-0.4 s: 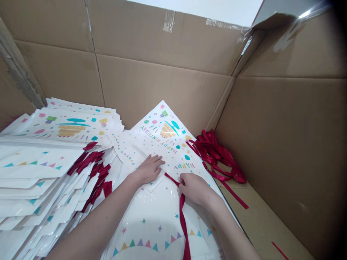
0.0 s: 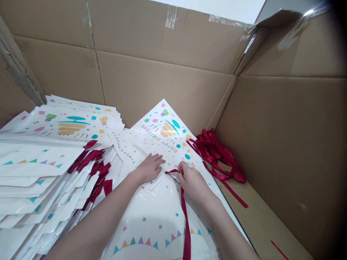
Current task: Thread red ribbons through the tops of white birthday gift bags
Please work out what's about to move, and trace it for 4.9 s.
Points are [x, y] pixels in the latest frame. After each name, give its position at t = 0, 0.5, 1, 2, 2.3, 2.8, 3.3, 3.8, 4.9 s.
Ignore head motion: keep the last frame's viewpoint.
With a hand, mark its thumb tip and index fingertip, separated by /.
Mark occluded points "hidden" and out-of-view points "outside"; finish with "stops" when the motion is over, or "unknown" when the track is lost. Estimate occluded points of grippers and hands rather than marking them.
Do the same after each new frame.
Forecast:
white birthday gift bag: [156, 146] [156, 146] [156, 145] [156, 146] [156, 146] [158, 148] [158, 150] [159, 150] [161, 160]
red satin ribbon: [185, 215] [192, 217] [185, 216] [172, 218] [169, 219] [172, 218] [176, 219] [178, 217] [198, 192]
long metal threading needle: [174, 179] [186, 189] [174, 178] [173, 177] [171, 176] hidden hidden hidden hidden
right hand: [181, 173]/[180, 175] [182, 180]/[186, 185] [181, 180]/[181, 183] [183, 181]/[181, 185] [178, 178]/[174, 180] [175, 177]/[169, 173] [177, 180]/[175, 175] [181, 179]/[177, 172] [196, 188]/[185, 179]

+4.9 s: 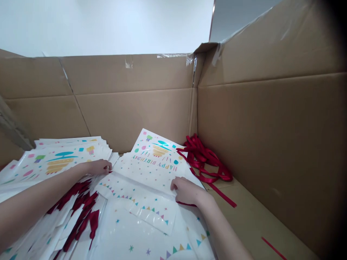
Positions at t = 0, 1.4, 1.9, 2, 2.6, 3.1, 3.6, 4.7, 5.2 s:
white birthday gift bag: [147, 178] [135, 185] [131, 189] [133, 190] [119, 214] [122, 220] [125, 224] [145, 202] [140, 204]
red satin ribbon: [187, 204] hidden hidden hidden outside outside outside outside outside
long metal threading needle: hidden hidden hidden hidden [26, 89] [39, 96] [52, 90] [165, 193] [190, 213]
right hand: [182, 201]/[171, 193] [187, 200]/[173, 191] [188, 200]/[174, 192] [187, 200]/[174, 191] [87, 195]/[66, 197] [79, 216]/[66, 214] [87, 173]/[81, 174] [192, 249]/[174, 238] [159, 205]/[159, 196]

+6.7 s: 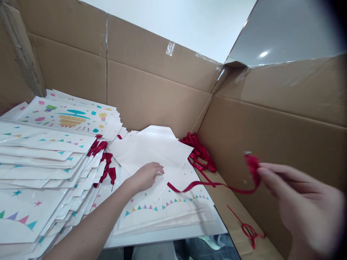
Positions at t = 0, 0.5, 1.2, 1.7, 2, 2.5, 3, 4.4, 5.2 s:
red satin ribbon: [170, 199] [178, 195] [177, 194] [175, 194] [175, 194] [176, 193] [176, 197] [177, 192] [175, 191]
long metal threading needle: [208, 205] [215, 214] [215, 227] [222, 237] [225, 244] [218, 247] [222, 256] [224, 241] [231, 234]
left hand: [154, 174]/[163, 174] [164, 182]/[166, 181] [163, 180]/[163, 180] [165, 183]/[164, 183] [162, 181]/[163, 181] [163, 178]/[163, 181] [164, 188]/[166, 188] [168, 178]/[167, 182] [167, 182]/[168, 183]

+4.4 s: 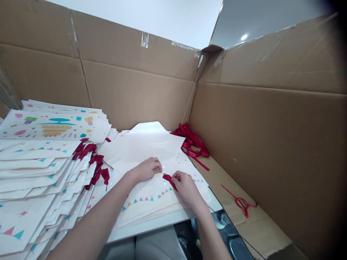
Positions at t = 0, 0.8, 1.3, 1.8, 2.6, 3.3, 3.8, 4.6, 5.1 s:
red satin ribbon: [171, 181] [169, 180] [170, 181] [170, 180] [168, 180] [169, 180] [178, 185] [173, 179] [180, 182]
long metal threading needle: [218, 217] [223, 209] [224, 210] [224, 213] [225, 212] [230, 205] [232, 206] [211, 199] [199, 194]
right hand: [175, 178]/[172, 182] [173, 176]/[170, 180] [175, 177]/[171, 181] [175, 176]/[172, 180] [173, 176]/[170, 179] [171, 174]/[168, 174] [186, 178]/[184, 178] [185, 180]/[181, 181] [199, 196]/[193, 185]

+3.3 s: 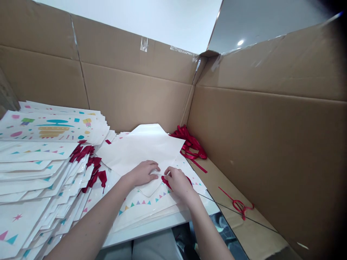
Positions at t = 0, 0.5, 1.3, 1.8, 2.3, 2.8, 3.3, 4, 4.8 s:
red satin ribbon: [167, 183] [176, 187] [171, 181] [177, 184] [175, 181] [177, 179] stops
long metal threading needle: [227, 207] [229, 209] [209, 202] [197, 196] [194, 194] [204, 198] [207, 198] [208, 197] [202, 197]
left hand: [158, 176]/[161, 172] [156, 174]/[158, 171] [155, 174]/[157, 170] [155, 174]/[157, 171] [155, 174]/[157, 170] [155, 173]/[157, 170] [155, 173]/[157, 170] [155, 174]/[157, 171] [169, 185]/[174, 179]
right hand: [169, 177]/[166, 176] [184, 180]/[182, 180] [183, 183]/[179, 183] [196, 199]/[191, 187] [185, 196]/[178, 185] [188, 185]/[182, 185] [191, 182]/[186, 178] [196, 190]/[188, 180] [190, 183]/[187, 182]

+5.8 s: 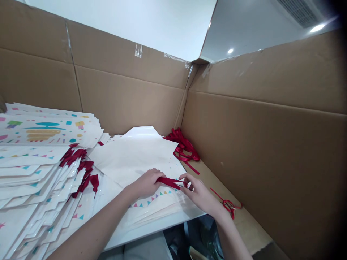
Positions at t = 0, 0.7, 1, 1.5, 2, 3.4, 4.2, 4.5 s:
red satin ribbon: [170, 183] [170, 184] [172, 184] [179, 188] [171, 186] [162, 191] [154, 206] [158, 209]
long metal threading needle: [192, 195] [194, 199] [201, 197] [207, 190] [198, 174] [169, 180] [169, 177] [175, 180]
left hand: [161, 181]/[166, 183] [144, 176]/[150, 172] [144, 175]/[150, 172] [143, 176]/[150, 172] [159, 174]/[162, 169] [154, 169]/[154, 162] [141, 165]/[134, 171] [167, 191]/[170, 192]
right hand: [183, 186]/[179, 182] [178, 187]/[176, 186] [185, 184]/[185, 192] [209, 193]/[207, 200] [199, 174]/[198, 178] [171, 194]/[171, 196] [173, 189]/[176, 195] [173, 195]/[175, 199]

